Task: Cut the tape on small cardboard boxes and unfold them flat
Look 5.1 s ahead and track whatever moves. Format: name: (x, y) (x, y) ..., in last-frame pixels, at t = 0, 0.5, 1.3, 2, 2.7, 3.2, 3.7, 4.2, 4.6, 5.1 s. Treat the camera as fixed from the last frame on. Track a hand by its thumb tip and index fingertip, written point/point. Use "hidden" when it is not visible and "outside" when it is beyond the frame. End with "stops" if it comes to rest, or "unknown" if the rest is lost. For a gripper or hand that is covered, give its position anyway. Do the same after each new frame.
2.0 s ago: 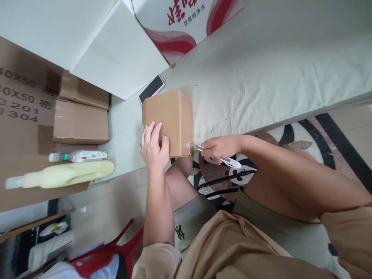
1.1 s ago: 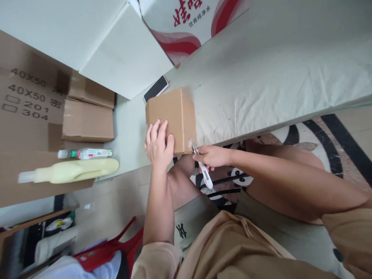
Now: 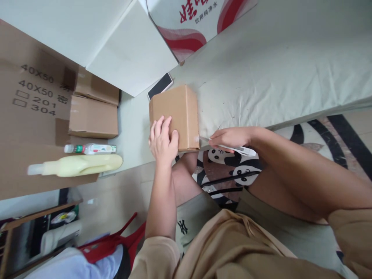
white utility knife: (230, 147) (230, 147) (227, 148) (224, 149) (213, 156) (202, 138) (216, 152) (219, 153) (214, 154) (217, 152)
right hand: (211, 147)/(218, 151) (209, 144)/(218, 149) (210, 145)/(216, 150) (205, 143)/(213, 148) (196, 141)/(202, 150) (197, 138)/(203, 147) (198, 139)/(205, 149) (201, 142)/(208, 150) (196, 140)/(203, 149) (199, 141)/(207, 149)

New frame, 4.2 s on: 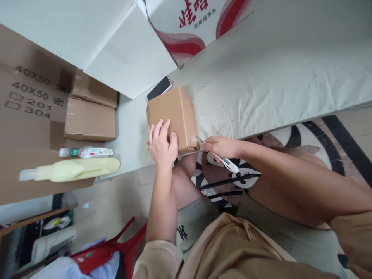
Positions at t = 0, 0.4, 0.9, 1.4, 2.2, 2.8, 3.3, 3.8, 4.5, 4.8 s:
white utility knife: (219, 157) (214, 158) (217, 156) (219, 157) (210, 157) (217, 158) (220, 158) (221, 159) (221, 161) (213, 163)
right hand: (201, 145)/(208, 154) (196, 143)/(203, 153) (199, 144)/(207, 153) (200, 147)/(210, 156) (195, 143)/(202, 153) (198, 146)/(207, 155) (199, 148)/(211, 157) (201, 149)/(212, 158) (201, 151)/(211, 159) (196, 150)/(206, 161)

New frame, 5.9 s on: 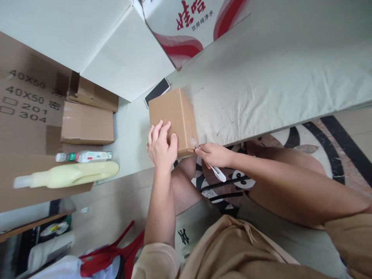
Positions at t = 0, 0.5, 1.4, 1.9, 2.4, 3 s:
white utility knife: (212, 165) (211, 165) (218, 164) (224, 165) (218, 118) (222, 100)
left hand: (172, 135)/(170, 123) (171, 135)/(170, 123) (172, 133)/(169, 121) (172, 135)/(169, 122) (158, 138)/(156, 129) (159, 154)/(156, 147)
right hand: (194, 150)/(203, 163) (194, 150)/(203, 163) (199, 152)/(204, 163) (202, 153)/(211, 162) (217, 128)/(218, 119) (204, 145)/(197, 130)

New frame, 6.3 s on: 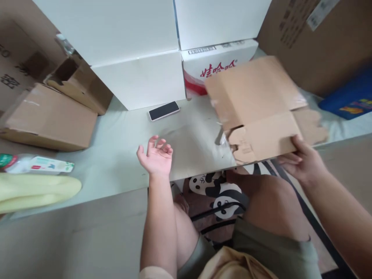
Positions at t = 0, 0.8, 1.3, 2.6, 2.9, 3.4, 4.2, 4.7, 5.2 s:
small brown cardboard box: (262, 111) (259, 68) stops
small brown cardboard box: (51, 119) (51, 119) (58, 124) (173, 161) (168, 162) (175, 163) (177, 163) (163, 167) (160, 125)
left hand: (138, 143)/(154, 138) (117, 152)/(131, 148) (88, 166)/(100, 162) (123, 152)/(104, 150) (111, 161)/(96, 154) (118, 161)/(108, 154) (135, 151)/(139, 145) (120, 156)/(126, 147) (142, 141)/(153, 139)
right hand: (286, 133)/(290, 148) (215, 128)/(215, 124) (57, 139)/(29, 133) (187, 171)/(177, 175) (184, 167)/(171, 165) (187, 163)/(177, 157) (187, 187)/(175, 162) (192, 159)/(188, 162) (192, 170)/(187, 147)

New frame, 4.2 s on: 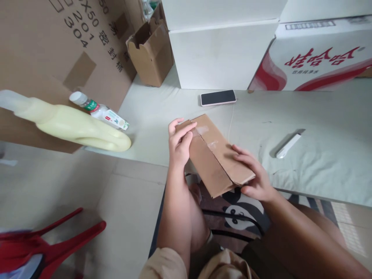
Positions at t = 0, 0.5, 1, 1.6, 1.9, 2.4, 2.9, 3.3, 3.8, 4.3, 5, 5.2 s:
white utility knife: (289, 145) (289, 145) (289, 145) (289, 145) (289, 145) (294, 142) (282, 160) (279, 164) (286, 176) (295, 190) (294, 167) (286, 158)
small brown cardboard box: (214, 155) (221, 155) (254, 106) (251, 117) (260, 123) (265, 132) (288, 140) (287, 138) (288, 137) (287, 138) (250, 124) (241, 120)
left hand: (190, 130)/(195, 125) (175, 130)/(181, 123) (197, 122)/(205, 123) (210, 130)/(210, 130) (216, 130)/(214, 128) (214, 138)/(208, 133) (228, 146)/(220, 134) (225, 144)/(219, 134) (224, 142)/(220, 133) (222, 143)/(219, 134) (198, 136)/(195, 129) (197, 139)/(193, 134)
right hand: (241, 190)/(232, 157) (244, 160)/(233, 160) (249, 174)/(254, 146) unknown

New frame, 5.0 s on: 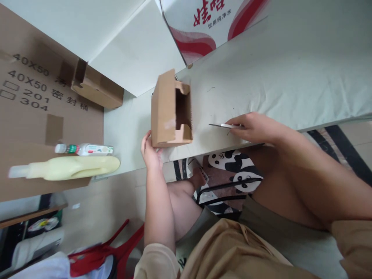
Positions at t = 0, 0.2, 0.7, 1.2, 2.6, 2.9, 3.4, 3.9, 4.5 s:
white utility knife: (234, 126) (230, 120) (245, 127) (245, 127) hidden hidden hidden hidden hidden
small brown cardboard box: (171, 111) (167, 110) (183, 106) (183, 108) (182, 138) (182, 149) (205, 161) (194, 111) (197, 123)
left hand: (150, 137)/(151, 131) (155, 138)/(154, 135) (162, 135)/(162, 129) (168, 145)/(149, 126) unknown
right hand: (232, 131)/(224, 130) (232, 122)/(227, 110) (207, 129)/(205, 112) (201, 130)/(203, 119) (229, 106)/(226, 119) (213, 117)/(212, 113) (217, 115)/(217, 115) (234, 92)/(214, 105) (230, 111)/(226, 116)

